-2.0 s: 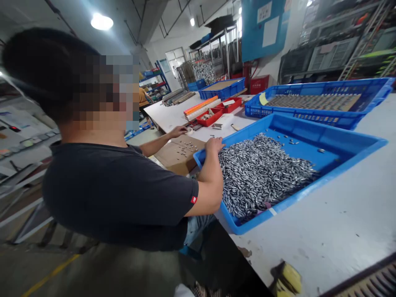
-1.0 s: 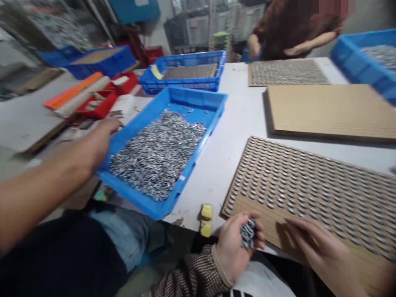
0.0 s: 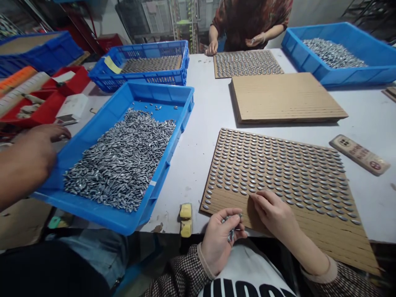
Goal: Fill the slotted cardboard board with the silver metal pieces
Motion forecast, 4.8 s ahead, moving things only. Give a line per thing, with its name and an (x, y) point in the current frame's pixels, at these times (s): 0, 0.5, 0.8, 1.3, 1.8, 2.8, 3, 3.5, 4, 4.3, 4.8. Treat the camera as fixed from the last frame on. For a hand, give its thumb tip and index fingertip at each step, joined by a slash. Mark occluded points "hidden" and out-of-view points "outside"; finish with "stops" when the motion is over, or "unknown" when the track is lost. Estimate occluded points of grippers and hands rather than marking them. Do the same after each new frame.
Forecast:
handful of silver metal pieces: (231, 230) (237, 222) (244, 219) (250, 226) (243, 218) (262, 229) (258, 227) (258, 220) (270, 231) (270, 231) (267, 226)
silver oval metal piece: hidden (255, 222) (263, 221) (260, 196) (261, 196) hidden hidden hidden hidden hidden hidden
silver oval metal piece: hidden hidden hidden hidden (260, 214) (272, 197) (272, 197) (276, 194) hidden hidden hidden
silver oval metal piece: hidden hidden hidden hidden hidden hidden hidden (274, 213) (287, 206) (282, 201) (284, 201)
left hand: (241, 216)/(240, 213) (257, 225)/(250, 222) (261, 219)/(256, 217) (254, 212)/(254, 212) (263, 217)/(253, 215) (266, 213)/(263, 215) (272, 216)/(268, 217) (275, 216)/(267, 215) (277, 220)/(277, 214) (274, 217)/(272, 214) (267, 211)/(272, 208)
right hand: (258, 201)/(250, 198) (258, 225)/(254, 228) (268, 222)/(262, 224) (269, 204)/(259, 199) (272, 208)/(263, 201) (280, 207)/(269, 201) (280, 206)/(269, 201) (285, 223)/(278, 214) (296, 218)/(288, 208) (292, 212)/(280, 203) (291, 220)/(281, 207)

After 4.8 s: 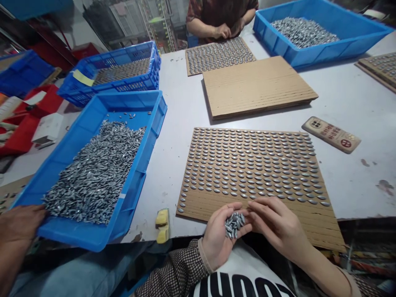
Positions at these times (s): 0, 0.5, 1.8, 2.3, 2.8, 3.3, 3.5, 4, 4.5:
handful of silver metal pieces: (234, 224) (238, 227) (243, 225) (244, 227) (248, 230) (256, 241) (251, 236) (261, 234) (257, 236)
silver oval metal piece: hidden (267, 213) (259, 216) (273, 203) (272, 198) hidden hidden hidden hidden
silver oval metal piece: hidden hidden hidden hidden hidden hidden (268, 221) (278, 223) (285, 200)
left hand: (234, 210)/(240, 206) (244, 217)/(244, 209) (262, 222)/(255, 220) (246, 209)/(248, 205) (249, 217)/(255, 211) (263, 224)/(266, 216) (262, 218)/(260, 223) (274, 218)/(268, 220) (260, 215)/(263, 214)
right hand: (256, 215)/(247, 204) (270, 219)/(267, 214) (268, 227)/(259, 217) (284, 209)/(276, 204) (281, 206)/(270, 202) (269, 223)/(257, 221) (276, 225)/(267, 222) (282, 229)/(273, 225) (296, 209)/(282, 203)

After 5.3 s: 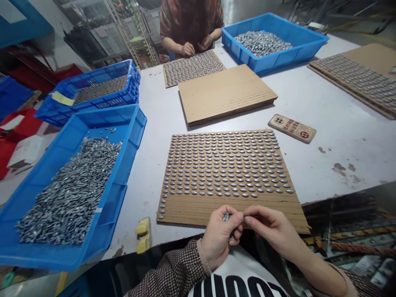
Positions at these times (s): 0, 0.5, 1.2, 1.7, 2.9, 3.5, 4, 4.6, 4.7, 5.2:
handful of silver metal pieces: (227, 219) (221, 215) (231, 230) (232, 217) (243, 231) (238, 218) (246, 225) stops
silver oval metal piece: (244, 216) (262, 199) (263, 195) (265, 195) hidden hidden hidden hidden hidden hidden
silver oval metal piece: hidden hidden hidden (249, 215) (273, 194) (274, 193) hidden hidden hidden hidden
silver oval metal piece: hidden hidden hidden hidden hidden hidden (271, 209) (281, 194) (280, 194) hidden
left hand: (243, 212)/(236, 219) (226, 200)/(230, 203) (240, 211)/(237, 218) (250, 216)/(245, 215) (252, 210)/(256, 214) (254, 212)/(252, 216) (252, 212)/(253, 208) (247, 208)/(253, 210) (246, 207)/(253, 208) (247, 207)/(253, 206)
right hand: (247, 220)/(243, 221) (271, 208)/(262, 203) (271, 203)/(261, 198) (257, 221)/(246, 212) (282, 201)/(271, 197) (271, 217)/(263, 211) (284, 215)/(274, 212) (292, 201)/(279, 196) (292, 201)/(280, 195) (263, 219)/(253, 215)

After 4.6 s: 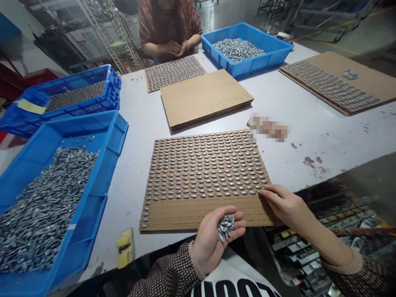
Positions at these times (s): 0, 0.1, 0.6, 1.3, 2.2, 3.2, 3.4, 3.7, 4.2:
handful of silver metal pieces: (225, 227) (226, 226) (227, 226) (212, 221) (211, 230) (129, 247) (121, 249) (119, 259) (126, 248)
silver oval metal piece: hidden hidden hidden hidden hidden (151, 224) (153, 217) (153, 210) (155, 210)
left hand: (227, 208)/(234, 210) (226, 207)/(234, 207) (227, 207)/(234, 206) (218, 205)/(225, 205) (211, 212)/(221, 210) (129, 227)/(141, 224) (121, 233)/(130, 223) (122, 236)/(133, 233) (132, 240)/(139, 234)
right hand: (269, 197)/(259, 193) (269, 197)/(259, 193) (242, 218)/(233, 214) (275, 204)/(267, 199) (266, 204)/(257, 196) (158, 228)/(150, 229) (160, 217)/(153, 218) (158, 213)/(153, 211) (158, 214)/(155, 212)

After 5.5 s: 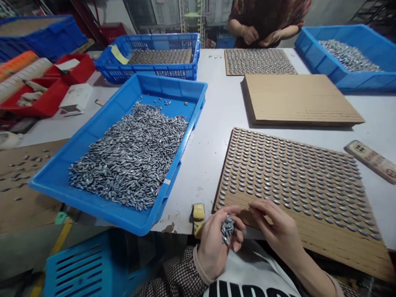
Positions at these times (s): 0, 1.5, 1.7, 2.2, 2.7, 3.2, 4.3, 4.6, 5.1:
handful of silver metal pieces: (227, 229) (219, 222) (217, 220) (218, 222) (218, 224) (219, 226) (226, 240) stops
silver oval metal piece: hidden (233, 221) (231, 218) (229, 200) (230, 196) (230, 197) hidden hidden hidden
silver oval metal piece: hidden hidden hidden hidden hidden (235, 224) (239, 199) (238, 201) hidden
left hand: (229, 211)/(237, 211) (231, 213)/(230, 222) (228, 211)/(228, 219) (222, 209)/(224, 220) (227, 216)/(230, 217) (235, 222)/(232, 223) (229, 226)/(233, 220) (231, 229)/(232, 216) (232, 227)/(233, 220)
right hand: (255, 213)/(248, 209) (242, 229)/(233, 226) (240, 224)/(230, 221) (240, 206)/(231, 201) (238, 204)/(228, 198) (240, 228)/(237, 233) (246, 205)/(238, 200) (245, 217)/(234, 209) (240, 226)/(233, 223)

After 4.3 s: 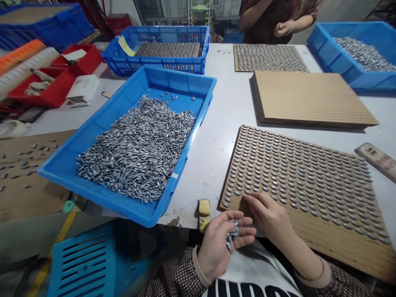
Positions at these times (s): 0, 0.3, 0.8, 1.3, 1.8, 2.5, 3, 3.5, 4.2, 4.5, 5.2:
handful of silver metal pieces: (232, 235) (232, 236) (232, 234) (230, 237) (227, 231) (221, 226) (225, 225) (234, 242) (232, 243) (231, 242) (229, 240)
silver oval metal piece: hidden hidden (238, 217) (235, 216) (235, 198) hidden hidden hidden hidden hidden hidden
silver oval metal piece: hidden hidden hidden hidden hidden (238, 225) (242, 222) (243, 200) hidden hidden hidden
silver oval metal piece: hidden hidden hidden hidden hidden hidden hidden hidden (239, 220) (240, 220) (233, 206)
left hand: (235, 222)/(239, 216) (237, 224)/(239, 212) (239, 222)/(240, 216) (240, 219)/(242, 227) (233, 224)/(232, 220) (236, 221)/(236, 221) (242, 223)/(238, 224) (236, 220)/(237, 223) (238, 221)/(237, 223) (237, 218)/(236, 221) (235, 225)/(234, 221)
right hand: (252, 203)/(244, 197) (252, 214)/(241, 205) (247, 222)/(240, 219) (248, 227)/(236, 216) (243, 206)/(235, 200) (249, 216)/(242, 209) (253, 232)/(244, 228) (250, 208)/(244, 203) (249, 227)/(241, 219) (248, 228)/(239, 224) (242, 215)/(232, 206)

